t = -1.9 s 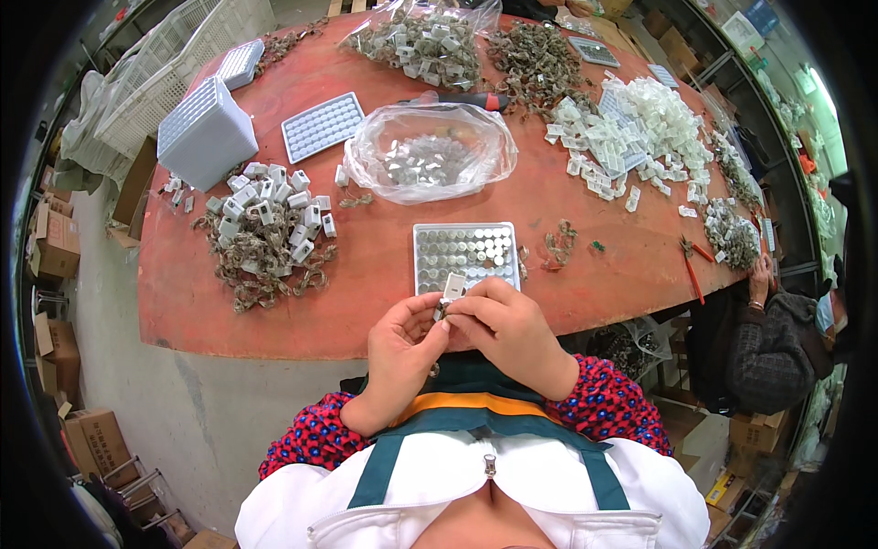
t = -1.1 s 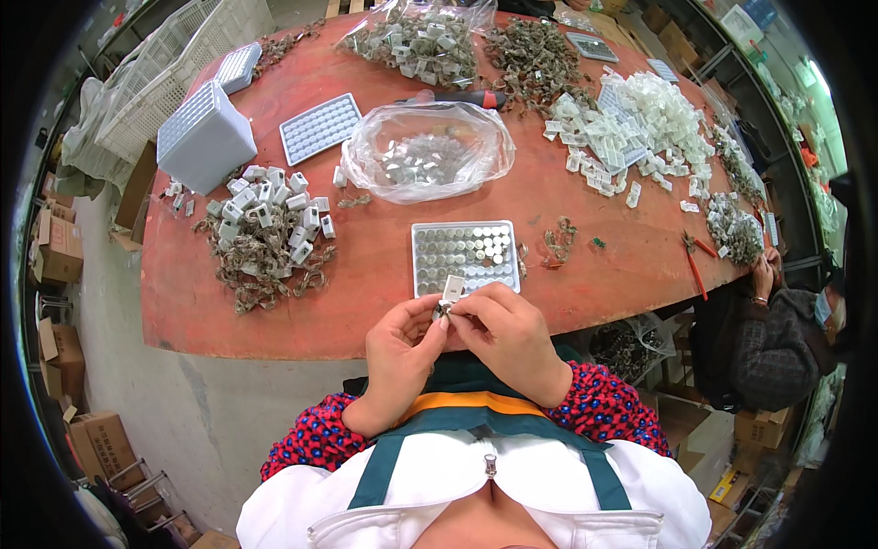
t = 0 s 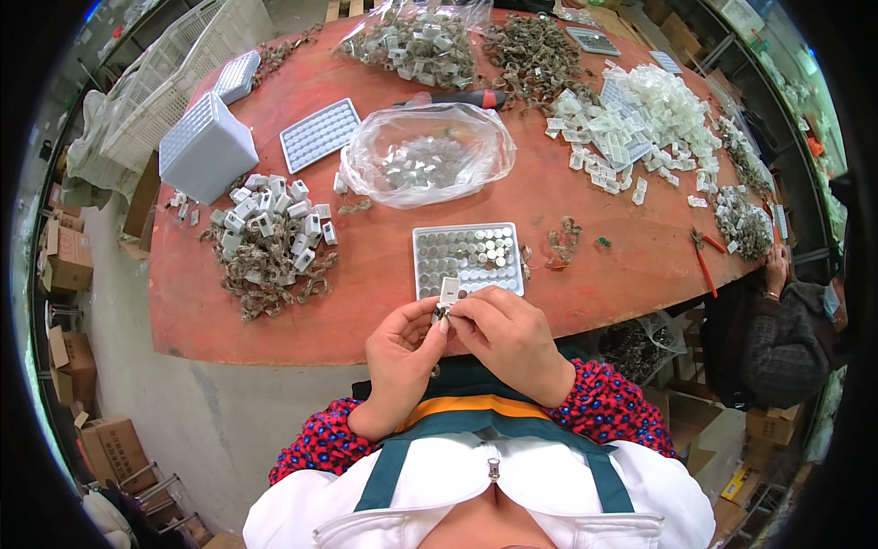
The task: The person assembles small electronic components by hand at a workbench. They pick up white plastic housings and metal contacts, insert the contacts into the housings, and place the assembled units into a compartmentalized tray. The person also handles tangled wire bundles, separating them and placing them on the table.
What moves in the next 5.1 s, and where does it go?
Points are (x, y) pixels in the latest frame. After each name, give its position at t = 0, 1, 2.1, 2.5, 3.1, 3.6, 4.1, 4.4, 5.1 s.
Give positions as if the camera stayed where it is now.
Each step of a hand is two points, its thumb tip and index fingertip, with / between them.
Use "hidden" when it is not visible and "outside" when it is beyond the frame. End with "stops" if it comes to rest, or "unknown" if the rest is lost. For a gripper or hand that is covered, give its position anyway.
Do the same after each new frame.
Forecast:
white plastic housing with wire string: (447, 295) (456, 306) (450, 323) (447, 325) (411, 296) (422, 290) (457, 307) (460, 313) (464, 315)
left hand: (442, 323)/(439, 300) (455, 323)/(457, 289) (451, 338)/(450, 300) (447, 336)/(449, 307) (398, 303)/(406, 275) (394, 283)/(423, 269) (427, 300)/(454, 281) (440, 309)/(458, 285) (444, 311)/(460, 291)
right hand: (461, 319)/(460, 310) (474, 326)/(469, 308) (469, 342)/(465, 324) (459, 345)/(457, 329) (432, 170)/(429, 160) (465, 207)/(456, 207) (478, 306)/(481, 294) (480, 311)/(484, 303) (483, 318)/(483, 305)

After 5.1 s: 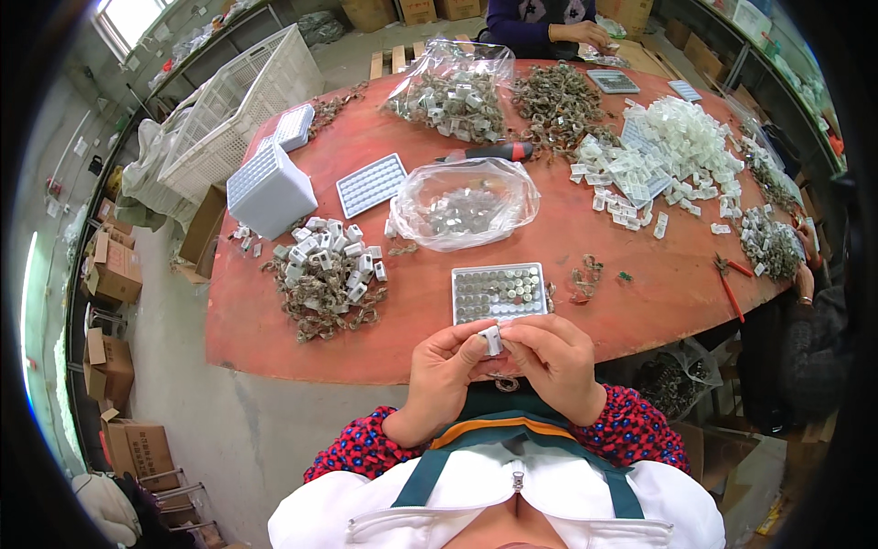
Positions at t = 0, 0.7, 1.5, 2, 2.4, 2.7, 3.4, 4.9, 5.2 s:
white plastic housing with wire string: (491, 340) (342, 303) (375, 323) stops
wire bundle with small circuit board: hidden (601, 270) (598, 274) (622, 278) (630, 277) (632, 277) (650, 272) (648, 286) (662, 294)
coiled wire bundle: (582, 287) (582, 287) (582, 287) (597, 275) (594, 283) (599, 284) (601, 284) (607, 295) (596, 292)
left hand: (475, 337)/(491, 322) (349, 303)/(339, 282) (529, 284)/(522, 262) (598, 286)/(595, 274) (601, 284)/(599, 278) (607, 278)/(605, 279) (611, 277)/(606, 287) (619, 292)/(616, 304) (609, 281)/(606, 298)
right hand: (508, 343)/(507, 331) (605, 281)/(605, 273) (619, 275)/(619, 271) (616, 283)/(618, 259) (625, 279)/(615, 279) (622, 279)/(609, 275) (643, 273)/(626, 271) (635, 287)/(623, 283) (646, 295)/(634, 291)

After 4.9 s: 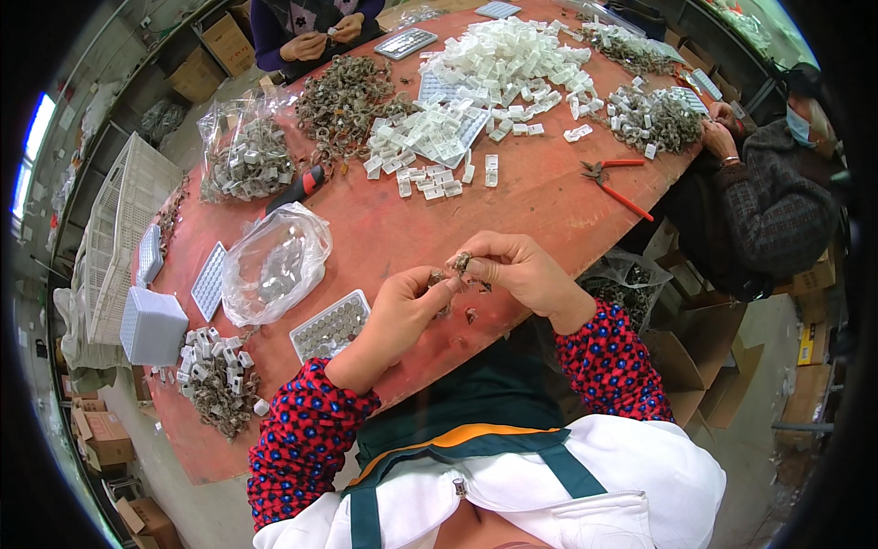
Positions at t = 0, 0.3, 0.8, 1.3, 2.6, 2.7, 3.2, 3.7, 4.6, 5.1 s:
white hinged plastic housing: (491, 170) (491, 170) (491, 170) (491, 170) (491, 170) (491, 170) (446, 217) (441, 219) (332, 381) (329, 380)
wire bundle with small circuit board: (466, 268) (477, 276) (484, 236) (513, 235) (519, 265) (522, 259) (531, 271) (521, 278) (375, 383) (371, 387)
coiled wire bundle: (439, 290) (428, 291) (441, 285) (472, 282) (436, 280) stops
left hand: (455, 278)/(463, 289) (441, 270)/(451, 286) (451, 246)/(450, 238) (468, 276)/(482, 283) (436, 193)/(428, 187) (455, 169)/(451, 148) (441, 235)/(446, 203) (450, 222)/(425, 227) (356, 388)/(345, 360) (353, 391)/(345, 365)
right hand: (467, 266)/(453, 267) (481, 271)/(466, 273) (496, 235)/(480, 235) (506, 245)/(498, 223) (525, 272)/(523, 261) (531, 268)/(529, 257) (539, 277)/(540, 268) (528, 284)/(528, 274) (358, 389)/(349, 378) (354, 395)/(346, 384)

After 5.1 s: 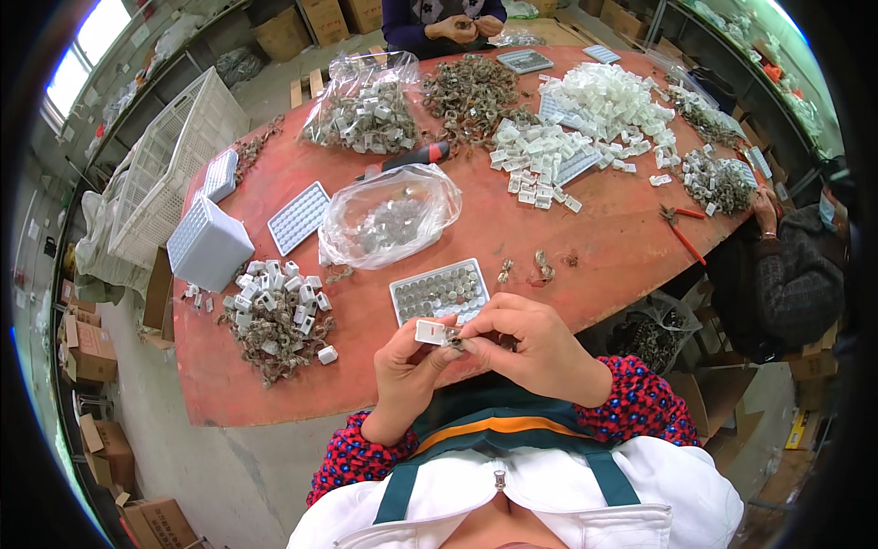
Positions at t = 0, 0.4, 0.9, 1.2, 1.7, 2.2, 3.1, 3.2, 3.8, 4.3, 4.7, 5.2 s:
white hinged plastic housing: (436, 334) (442, 333) (423, 327) (427, 332) (425, 324) (430, 329) (428, 327) (429, 326) (435, 333) (424, 325) (389, 327) (404, 319)
wire bundle with small circuit board: (494, 340) (497, 339) (486, 338) (491, 342) (491, 371) (467, 345) (467, 344) (468, 343) (472, 344) (464, 361) (419, 370) (424, 366)
left hand: (455, 349)/(453, 323) (454, 350)/(454, 322) (433, 338)/(432, 309) (439, 343)/(432, 310) (432, 337)/(432, 307) (438, 342)/(436, 310) (436, 338)/(435, 310) (438, 340)/(436, 311) (445, 346)/(440, 315) (424, 336)/(430, 310) (383, 336)/(395, 317) (413, 334)/(413, 315)
right hand: (474, 346)/(467, 335) (477, 346)/(468, 335) (466, 351)/(460, 331) (467, 348)/(468, 340) (470, 345)/(466, 343) (466, 346)/(458, 349) (467, 350)/(468, 344) (468, 351)/(466, 348) (471, 344)/(470, 342) (457, 349)/(454, 347) (466, 307)/(470, 298) (460, 306)/(457, 293)

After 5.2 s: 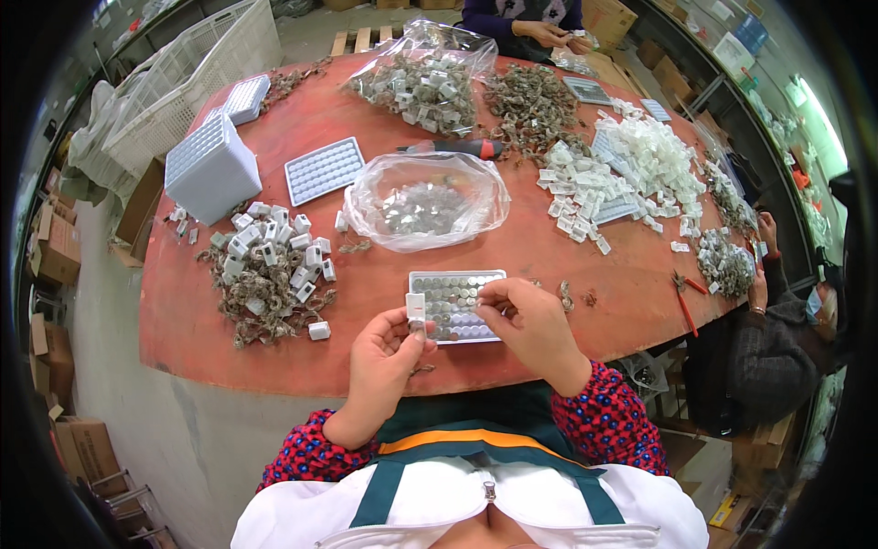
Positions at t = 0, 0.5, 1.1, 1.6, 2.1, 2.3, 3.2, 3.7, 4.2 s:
white hinged plastic housing: (416, 313) (448, 312) (432, 313) (435, 313) (443, 317) (432, 316) (447, 317) (461, 313) (477, 319)
wire bundle with small circuit board: (423, 368) (424, 368) (426, 367) (428, 368) hidden hidden hidden (449, 362) (467, 368)
left hand: (421, 331)/(423, 311) (440, 341)/(441, 311) (427, 337)/(427, 315) (429, 338)/(430, 315) (436, 343)/(436, 317) (427, 339)/(426, 314) (440, 343)/(439, 315) (451, 335)/(455, 314) (474, 334)/(479, 301)
right hand: (479, 315)/(480, 302) (454, 339)/(456, 329) (480, 307)/(484, 299) (474, 311)/(478, 304) (455, 339)/(455, 329) (453, 345)/(453, 335) (460, 338)/(461, 327) (474, 319)/(472, 306) (493, 332)/(485, 312)

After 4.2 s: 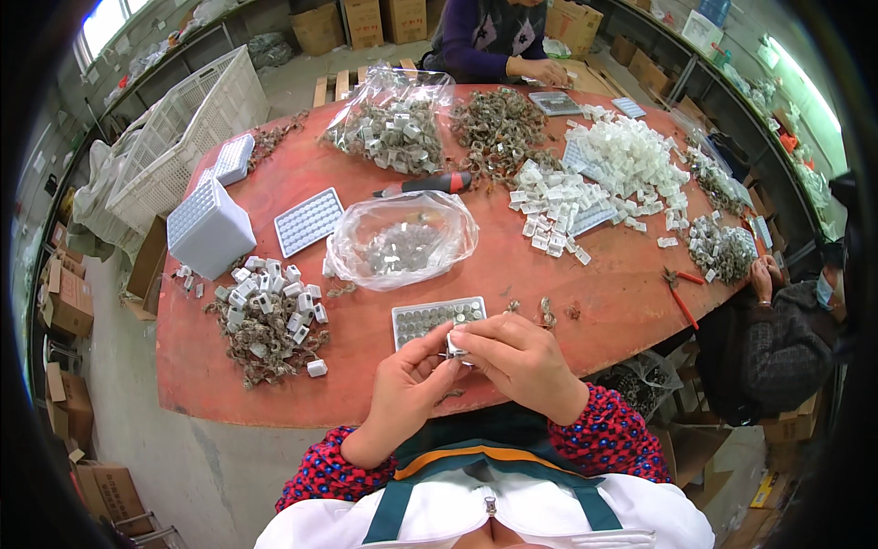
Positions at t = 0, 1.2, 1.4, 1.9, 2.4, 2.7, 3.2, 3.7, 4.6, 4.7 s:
white hinged plastic housing: (454, 344) (448, 367) (416, 351) (402, 350) (400, 347) (405, 347) (415, 362) (440, 375) (447, 380) (447, 381)
wire bundle with small circuit board: (451, 391) (432, 389) (429, 389) (408, 395) (408, 393) (413, 393) (414, 405) (434, 417) stops
left hand: (453, 359)/(457, 328) (446, 380)/(446, 351) (411, 360)/(414, 333) (396, 362)/(397, 329) (396, 360)/(396, 327) (399, 358)/(401, 326) (390, 361)/(408, 341) (420, 376)/(437, 353) (434, 381)/(448, 357) (433, 380)/(448, 357)
right hand: (471, 355)/(457, 338) (462, 387)/(452, 367) (438, 322)/(432, 309) (397, 252)/(395, 246) (408, 238)/(407, 236) (419, 219)/(416, 221) (444, 347)/(437, 337) (457, 371)/(460, 365) (462, 375)/(461, 367) (463, 377)/(461, 366)

